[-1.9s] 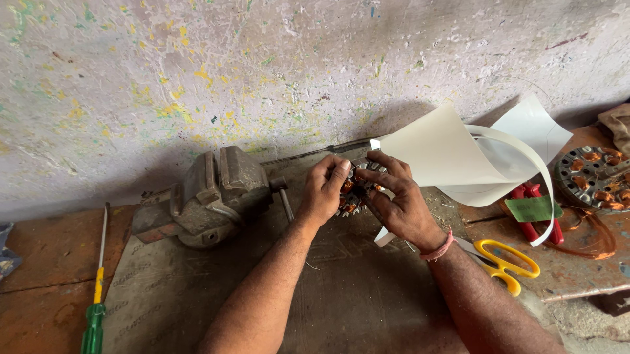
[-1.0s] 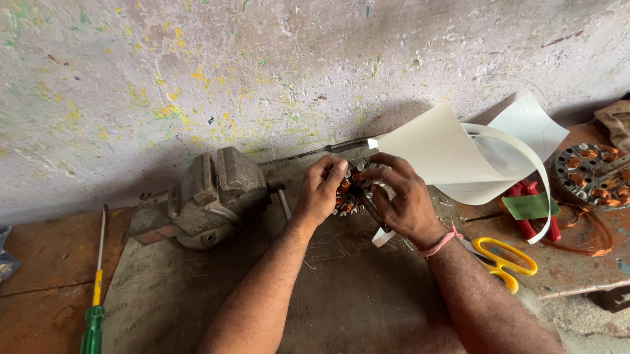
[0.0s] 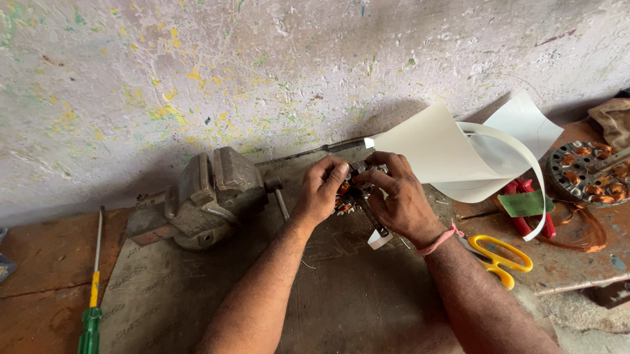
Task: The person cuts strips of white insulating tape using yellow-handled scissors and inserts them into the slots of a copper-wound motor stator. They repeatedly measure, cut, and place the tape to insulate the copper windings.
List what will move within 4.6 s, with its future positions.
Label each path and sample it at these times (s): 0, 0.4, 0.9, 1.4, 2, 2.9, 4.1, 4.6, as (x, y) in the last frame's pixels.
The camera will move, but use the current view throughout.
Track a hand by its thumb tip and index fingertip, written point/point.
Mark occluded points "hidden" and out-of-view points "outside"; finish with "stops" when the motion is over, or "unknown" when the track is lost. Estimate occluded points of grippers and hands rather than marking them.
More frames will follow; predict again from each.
left hand: (344, 166)/(348, 176) (341, 164)/(345, 175) (340, 164)/(343, 176) (339, 163)/(343, 174) (335, 163)/(348, 165) (346, 165)/(348, 177) (356, 187)/(353, 168) (357, 186)/(352, 170)
right hand: (373, 194)/(357, 181) (379, 193)/(359, 177) (375, 198)/(352, 179) (380, 195)/(354, 179) (359, 193)/(362, 175) (359, 189)/(362, 185) (385, 180)/(387, 166) (367, 192)/(360, 178)

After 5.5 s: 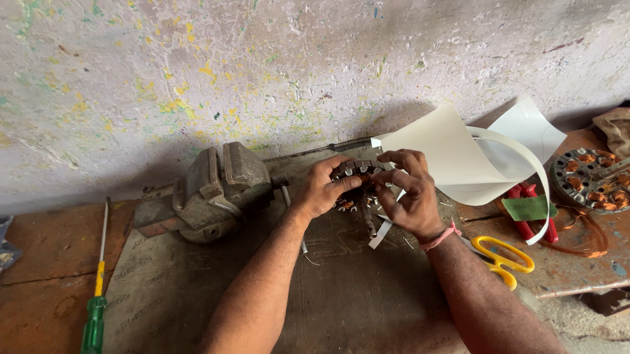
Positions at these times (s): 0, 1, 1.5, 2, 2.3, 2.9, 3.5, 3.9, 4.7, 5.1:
left hand: (360, 181)/(358, 166) (341, 159)/(348, 174) (342, 160)/(348, 176) (346, 162)/(356, 169) (351, 162)/(359, 170) (350, 165)/(353, 178) (348, 167)/(349, 179) (348, 164)/(348, 179) (355, 173)/(352, 166) (355, 174)/(351, 168)
right hand: (381, 189)/(372, 180) (385, 189)/(363, 178) (383, 180)/(385, 167) (360, 186)/(367, 176) (359, 185)/(369, 179) (364, 187)/(368, 183) (374, 185)/(375, 180) (373, 189)/(370, 181) (369, 203)/(362, 171) (371, 204)/(361, 174)

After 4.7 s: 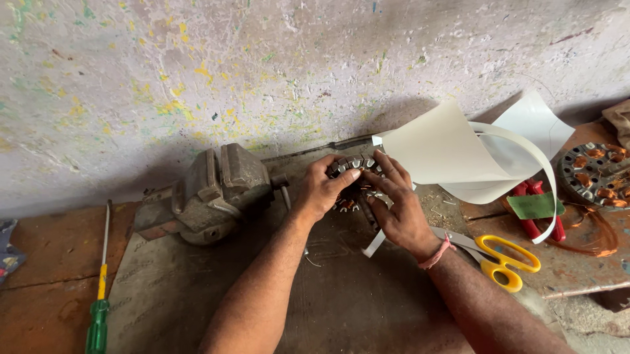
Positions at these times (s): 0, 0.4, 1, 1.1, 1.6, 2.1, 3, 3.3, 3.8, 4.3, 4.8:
left hand: (355, 173)/(352, 166) (355, 173)/(352, 167) (359, 178)/(354, 166) (358, 177)/(355, 166) (349, 163)/(346, 177) (349, 162)/(354, 178) (352, 164)/(354, 176) (349, 163)/(353, 177) (352, 164)/(355, 177) (352, 164)/(355, 169) (353, 165)/(353, 176)
right hand: (370, 203)/(362, 170) (372, 204)/(361, 173) (385, 204)/(365, 176) (385, 204)/(365, 176) (395, 183)/(401, 167) (361, 194)/(366, 179) (356, 187)/(365, 181) (355, 188)/(363, 180) (354, 186)/(360, 181) (356, 185)/(361, 181) (367, 186)/(373, 168)

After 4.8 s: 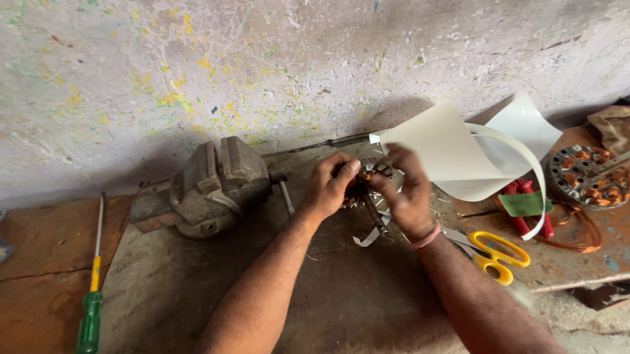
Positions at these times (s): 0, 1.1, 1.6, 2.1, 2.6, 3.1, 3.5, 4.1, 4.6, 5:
left hand: (357, 162)/(356, 173) (364, 165)/(358, 174) (355, 160)/(348, 151) (360, 171)/(345, 147) (356, 197)/(360, 148) (363, 183)/(360, 162) (364, 183)/(361, 164) (364, 183)/(362, 166) (359, 179)/(357, 163) (357, 179)/(354, 162)
right hand: (371, 183)/(378, 165) (369, 173)/(379, 164) (384, 166)/(379, 164) (372, 177)/(367, 168) (364, 183)/(362, 159) (369, 178)/(377, 159) (370, 176)/(378, 158) (369, 175)/(381, 168) (452, 233)/(440, 216) (475, 245)/(442, 230)

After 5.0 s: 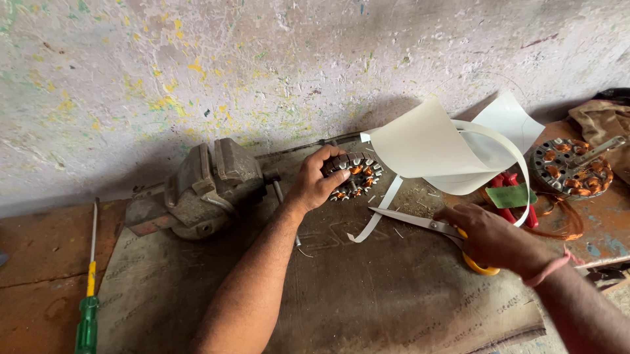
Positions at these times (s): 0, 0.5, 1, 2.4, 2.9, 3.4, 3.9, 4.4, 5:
yellow-handled scissors: (451, 231) (440, 225) (453, 226) (421, 237) stops
yellow-handled scissors: hidden hidden outside hidden hidden hidden (466, 181) (429, 179) (380, 200)
right hand: (462, 233)/(431, 221) (449, 233)/(426, 218) (452, 241)/(445, 191) unknown

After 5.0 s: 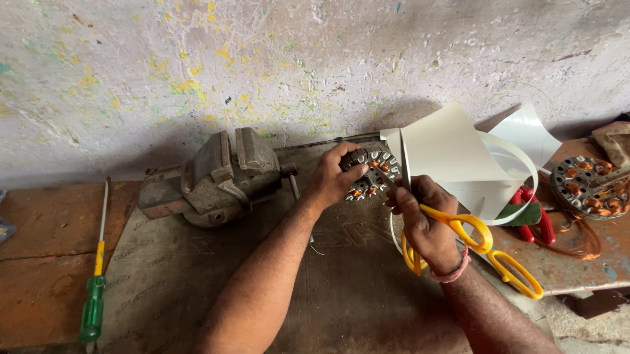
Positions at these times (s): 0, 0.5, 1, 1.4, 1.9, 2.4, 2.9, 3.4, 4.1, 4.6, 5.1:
yellow-handled scissors: (413, 202) (402, 200) (398, 196) (396, 196) (403, 196) (476, 222) (524, 265) (497, 221) stops
left hand: (365, 168)/(360, 153) (369, 169)/(363, 153) (371, 169)/(364, 153) (371, 170)/(364, 153) (368, 168)/(362, 153) (367, 169)/(367, 143) (362, 158)/(372, 152) (363, 151)/(373, 147) (361, 155)/(370, 153) (365, 164)/(375, 155) (369, 164)/(374, 154)
right hand: (404, 190)/(396, 188) (390, 191)/(389, 182) (384, 189)/(383, 183) (386, 189)/(384, 185) (390, 187)/(387, 181) (455, 211)/(462, 186) (513, 263)/(496, 238) (412, 221)/(430, 184) (378, 205)/(375, 146) (402, 176)/(409, 160) (384, 181)/(392, 172)

